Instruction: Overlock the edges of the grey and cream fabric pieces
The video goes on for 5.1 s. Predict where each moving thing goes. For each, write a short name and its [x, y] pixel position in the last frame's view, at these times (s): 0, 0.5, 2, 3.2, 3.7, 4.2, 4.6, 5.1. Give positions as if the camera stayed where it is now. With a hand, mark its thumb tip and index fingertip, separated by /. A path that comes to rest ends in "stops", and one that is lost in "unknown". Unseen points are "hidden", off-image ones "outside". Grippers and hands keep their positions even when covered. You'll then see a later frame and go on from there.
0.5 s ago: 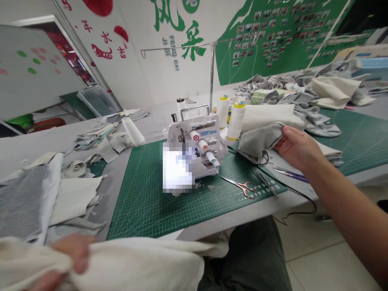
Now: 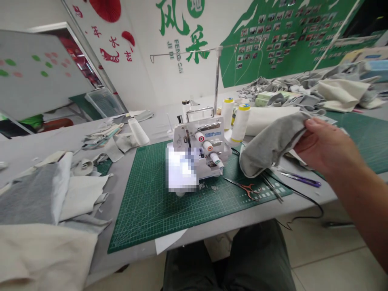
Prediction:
grey fabric piece: [271, 144] [278, 227] [180, 225] [152, 210] [152, 206] [154, 201] [155, 201] [157, 203]
right hand: [301, 122]/[289, 119] [259, 180]/[251, 194] [191, 233]/[191, 199] [195, 173]/[197, 170] [197, 179]/[190, 172] [197, 179]/[192, 170] [201, 181]/[195, 175] [202, 182]/[196, 181]

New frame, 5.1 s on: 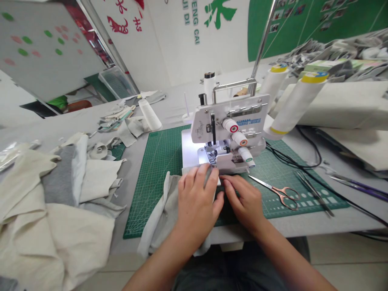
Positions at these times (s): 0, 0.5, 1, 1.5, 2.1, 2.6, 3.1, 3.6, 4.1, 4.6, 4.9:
grey fabric piece: [172, 210] [173, 210] [173, 210] [173, 211] [175, 210] [194, 216] [182, 208] [182, 208] [181, 208] [179, 203] [178, 201]
left hand: [218, 190]/[217, 170] [218, 189]/[217, 170] [218, 190]/[217, 170] [219, 191]/[217, 168] [209, 193]/[220, 176] [219, 196]/[223, 176] [218, 207]/[223, 185] [220, 208]/[225, 186] [221, 206]/[225, 184] [220, 198]/[220, 175] [221, 195]/[219, 171]
right hand: [225, 183]/[217, 180] [225, 183]/[217, 181] [224, 183]/[217, 182] [224, 184]/[217, 182] [209, 207]/[214, 216] [229, 207]/[228, 204] [218, 213]/[214, 219] [214, 219]/[217, 227] [209, 224]/[218, 227] [207, 229]/[207, 224] [212, 213]/[208, 211]

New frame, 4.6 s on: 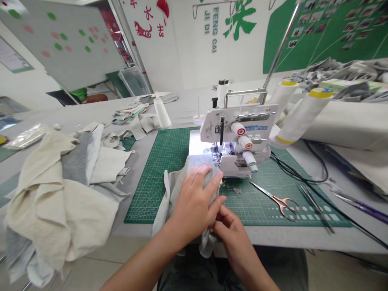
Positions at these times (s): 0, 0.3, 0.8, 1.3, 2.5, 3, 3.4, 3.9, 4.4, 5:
grey fabric piece: [181, 194] [181, 192] [186, 190] [186, 189] [191, 196] [181, 193] [182, 192] [183, 191] [183, 190] [182, 188]
left hand: [220, 196]/[223, 174] [222, 193]/[222, 170] [225, 212]/[223, 183] [230, 201]/[225, 175] [154, 185]/[155, 185] [208, 204]/[215, 185] [224, 206]/[224, 183] [225, 207]/[224, 181] [227, 201]/[224, 176] [231, 191]/[221, 168]
right hand: [205, 221]/[205, 217] [211, 209]/[207, 207] [207, 217]/[209, 221] [220, 213]/[217, 211] [221, 226]/[222, 224] [207, 226]/[213, 230] [208, 230]/[208, 227] [210, 230]/[216, 221] [213, 230]/[216, 222] [208, 224]/[217, 208]

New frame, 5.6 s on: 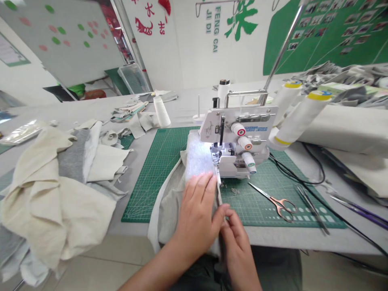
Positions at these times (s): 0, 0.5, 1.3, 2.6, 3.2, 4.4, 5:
grey fabric piece: [184, 184] [184, 184] [185, 181] [186, 179] [186, 177] [188, 176] [186, 172]
left hand: [222, 203]/[218, 177] [223, 201]/[222, 180] [223, 201]/[222, 179] [225, 207]/[223, 182] [224, 204]/[222, 180] [227, 210]/[222, 182] [226, 202]/[221, 176]
right hand: [219, 217]/[216, 214] [215, 224]/[211, 231] [210, 225]/[208, 231] [208, 218]/[213, 225] [207, 220]/[203, 219] [205, 221]/[208, 226] [208, 216]/[201, 216]

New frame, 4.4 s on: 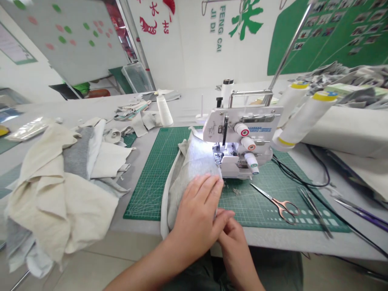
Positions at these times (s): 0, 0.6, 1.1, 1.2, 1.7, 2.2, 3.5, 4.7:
grey fabric piece: [190, 175] [189, 171] [188, 168] [188, 168] [190, 170] [190, 166] [194, 163] [193, 160]
left hand: [229, 209]/[224, 182] [227, 202]/[224, 176] [226, 197]/[222, 173] [227, 201]/[223, 176] [228, 204]/[224, 177] [229, 199]/[224, 173] [221, 201]/[223, 183] [214, 197]/[221, 182]
right hand: [206, 220]/[209, 225] [209, 215]/[203, 215] [207, 215]/[205, 222] [207, 215]/[206, 222] [212, 210]/[207, 221] [212, 208]/[208, 216] [214, 202]/[212, 212] [220, 191]/[217, 176]

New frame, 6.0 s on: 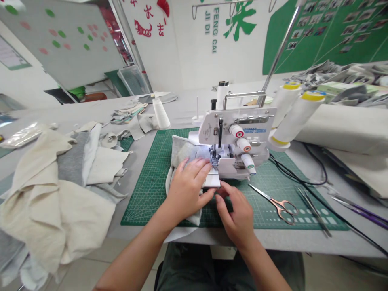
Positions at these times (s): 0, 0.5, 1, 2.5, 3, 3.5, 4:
grey fabric piece: [186, 160] [185, 160] [185, 160] [190, 174] stops
right hand: [218, 196]/[217, 183] [218, 197]/[214, 188] [217, 197]/[213, 189] [188, 193]/[185, 199] [190, 195]/[193, 212] stops

